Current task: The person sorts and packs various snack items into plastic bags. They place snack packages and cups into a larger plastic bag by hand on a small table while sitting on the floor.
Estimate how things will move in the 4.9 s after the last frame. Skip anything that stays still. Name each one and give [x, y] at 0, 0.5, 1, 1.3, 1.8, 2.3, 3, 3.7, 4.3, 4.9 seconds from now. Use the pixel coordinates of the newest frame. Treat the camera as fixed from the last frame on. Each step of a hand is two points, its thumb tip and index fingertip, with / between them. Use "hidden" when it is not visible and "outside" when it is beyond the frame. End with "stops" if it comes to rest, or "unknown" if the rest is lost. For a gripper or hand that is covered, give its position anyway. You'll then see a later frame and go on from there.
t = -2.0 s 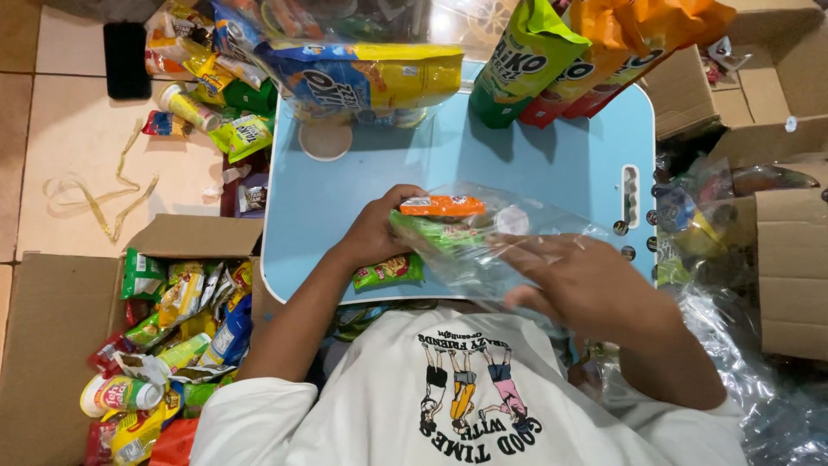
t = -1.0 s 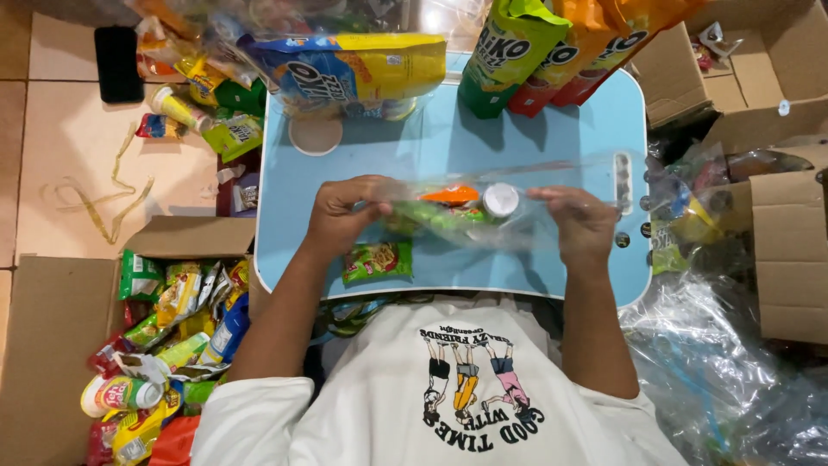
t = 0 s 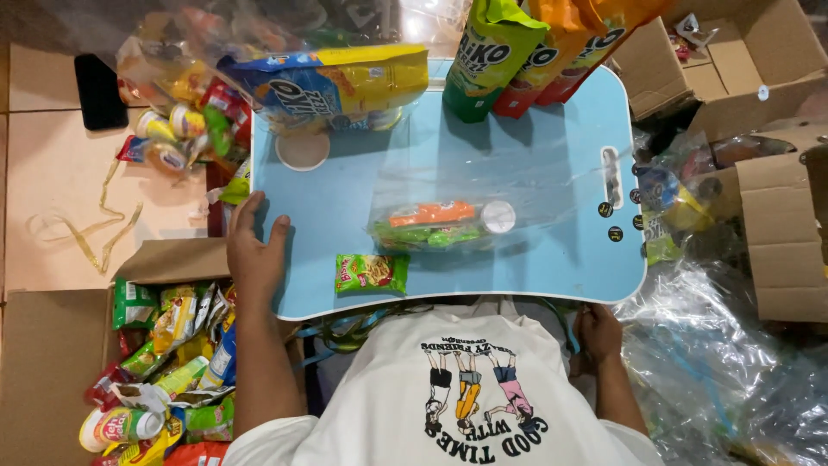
light blue lap table: [446, 184] [447, 186] [450, 185] [456, 179] [467, 180] [478, 171] [508, 159] [541, 170] [434, 224] [437, 222]
left hand: [281, 218]/[262, 193] [283, 223]/[265, 198] [288, 223]/[273, 198] [295, 219]/[283, 195] [285, 208]/[259, 189] [259, 203]/[274, 211] [242, 195]/[259, 191] [283, 211]/[295, 200] [203, 284]/[217, 264] [220, 264]/[233, 256]
right hand: [587, 312]/[585, 304] [622, 365]/[622, 337] [677, 364]/[671, 367] [655, 388]/[656, 374] [699, 265]/[687, 272] [693, 197]/[678, 226] [770, 227]/[760, 258] [772, 246]/[764, 250] [669, 263]/[659, 261] [657, 269]/[649, 281]

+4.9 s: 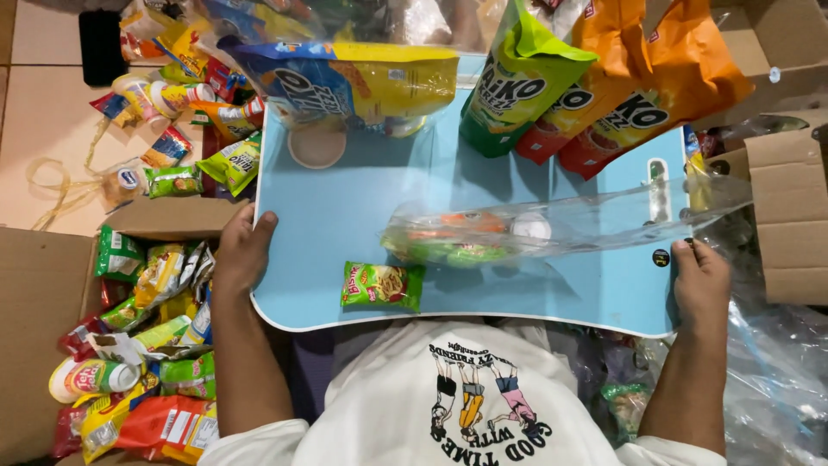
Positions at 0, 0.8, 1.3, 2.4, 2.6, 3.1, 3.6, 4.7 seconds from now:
light blue lap table: [468, 192] [446, 189] [442, 187] [445, 197] stops
left hand: [271, 210]/[279, 208] [254, 220]/[260, 215] [248, 221]/[253, 214] [255, 232]/[261, 221] stops
right hand: [679, 241]/[671, 253] [642, 227]/[646, 227] [638, 228]/[656, 221] [636, 235]/[648, 236] [637, 236]/[647, 236] [639, 236]/[644, 240] [639, 236]/[648, 236] [640, 234]/[651, 231]

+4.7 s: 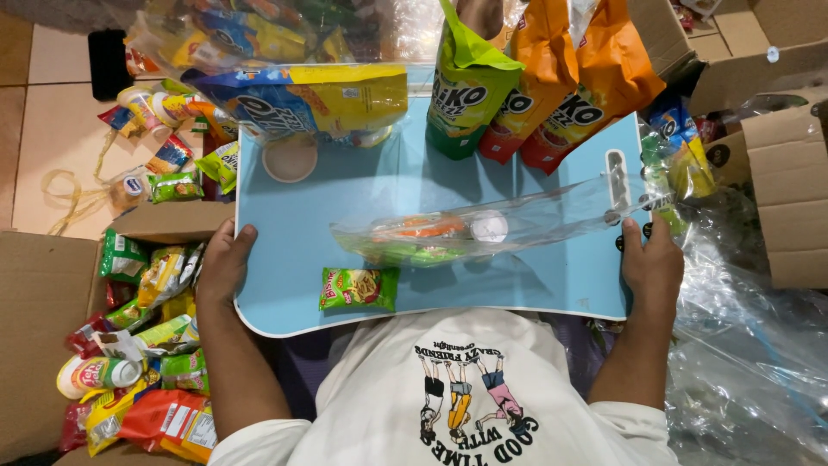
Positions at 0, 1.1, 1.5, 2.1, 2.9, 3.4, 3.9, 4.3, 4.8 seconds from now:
clear plastic bag filled with snacks and a cup: [431, 236] [433, 240] [446, 242] [443, 241] [442, 240] [440, 239] [442, 241] [442, 240] [444, 250]
left hand: [251, 225]/[257, 219] [367, 253]/[366, 245] [381, 245]/[382, 246] [360, 258]/[356, 271] [353, 254]/[341, 269] [359, 249]/[337, 254] [371, 268]/[368, 250] [375, 263]/[367, 246] [378, 243]/[364, 206]
right hand: [633, 220]/[647, 217] [563, 227]/[556, 233] [587, 211]/[565, 208] [587, 223]/[563, 237] [587, 248]/[544, 216] [572, 243]/[538, 221] [573, 246]/[545, 222] [578, 230]/[561, 229] [605, 220]/[603, 207]

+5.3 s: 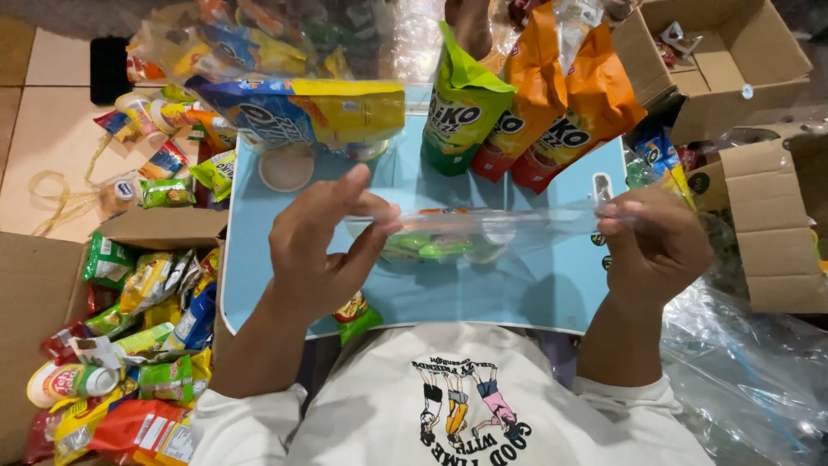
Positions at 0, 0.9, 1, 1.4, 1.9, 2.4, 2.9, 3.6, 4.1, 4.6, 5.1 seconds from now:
clear plastic bag filled with snacks and a cup: [450, 236] [333, 196] [306, 188] [289, 178] [288, 180] [291, 168] stops
small green snack packet: [354, 316] [354, 316] [354, 316] [354, 316] [400, 254] [458, 227] [475, 237] stops
left hand: [395, 224]/[362, 176] [229, 177]/[235, 185] [197, 174]/[206, 181] [200, 239]/[194, 238] [345, 244]/[350, 219] [348, 231]/[345, 201] [406, 290]/[407, 270] stops
right hand: [604, 219]/[631, 207] [448, 164]/[444, 171] [416, 151]/[413, 161] [389, 270]/[388, 241] [404, 293]/[398, 275] [459, 271]/[449, 250] [640, 324]/[674, 317] [758, 354]/[777, 333] [651, 314]/[694, 324] [674, 346]/[725, 356] [702, 336]/[732, 353]

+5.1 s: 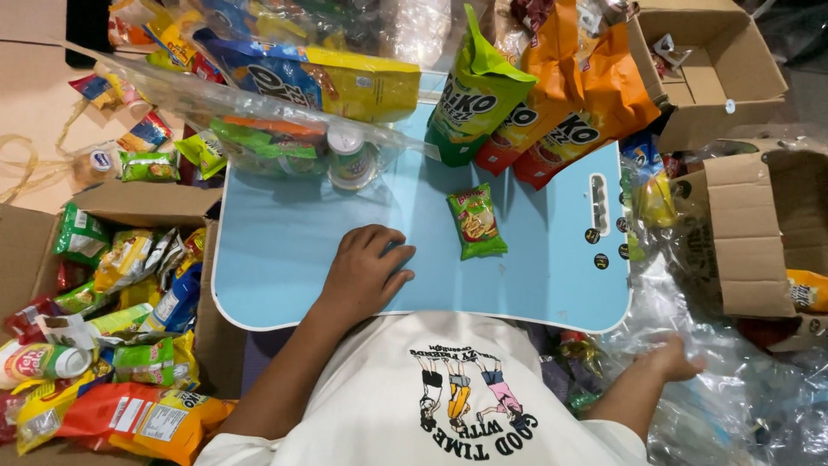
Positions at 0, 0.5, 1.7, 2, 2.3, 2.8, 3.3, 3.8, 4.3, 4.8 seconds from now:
empty clear plastic bag: [686, 349] [777, 315] [476, 222] [505, 217] [459, 183] [460, 177] [461, 175] [459, 183] [463, 180] [456, 184]
left hand: [410, 273]/[409, 253] [412, 275]/[413, 255] [383, 280]/[377, 286] [376, 278]/[366, 284] [368, 266]/[357, 266] [377, 260]/[367, 260] [381, 262]/[372, 270] [373, 254]/[363, 254] [372, 245]/[364, 249] [358, 248]/[350, 249]
right hand: [676, 331]/[702, 348] [809, 330]/[820, 325] [521, 251]/[518, 259] [472, 309]/[475, 288] [490, 278]/[495, 278] [524, 258]/[523, 254] [541, 248]/[540, 246] [527, 256]/[529, 249] [538, 250]/[538, 252] [520, 244]/[519, 233]

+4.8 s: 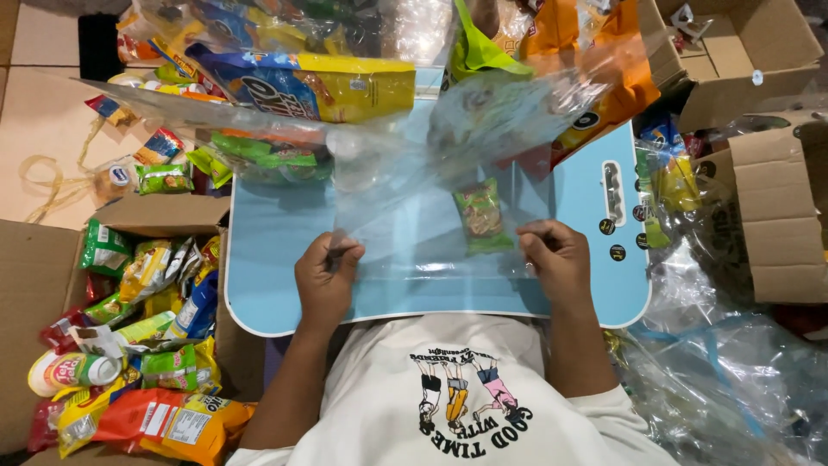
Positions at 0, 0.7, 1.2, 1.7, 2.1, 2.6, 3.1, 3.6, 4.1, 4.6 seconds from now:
small green snack packet: [483, 217] [510, 213] [513, 197] [520, 196] [523, 191] [511, 202] [511, 202] [511, 202] [511, 202] hidden
empty clear plastic bag: [453, 179] [429, 176] [429, 176] [429, 176] [429, 176] [429, 176] [429, 176] [434, 203] [442, 207] [443, 219]
yellow and pink snack cup: hidden hidden hidden hidden hidden [419, 338] [570, 279] [500, 276] [492, 272] [489, 218]
yellow and green snack cup: [71, 371] [71, 371] [58, 363] [62, 346] [66, 333] [111, 357] stops
left hand: [363, 247]/[355, 248] [211, 230]/[202, 226] [74, 322]/[57, 330] [72, 337]/[61, 353] [32, 319]/[22, 330] [411, 371]/[404, 368] [426, 160]/[403, 58] [441, 150]/[437, 166] [457, 168]/[450, 195] [458, 202]/[457, 200]
right hand: [527, 235]/[526, 224] [506, 245]/[503, 232] [502, 242]/[499, 228] [502, 238]/[506, 202] [515, 236]/[506, 202] [573, 329]/[519, 253] [603, 241]/[576, 242] [532, 248]/[515, 249] [532, 252]/[508, 246] [491, 254]/[525, 207]

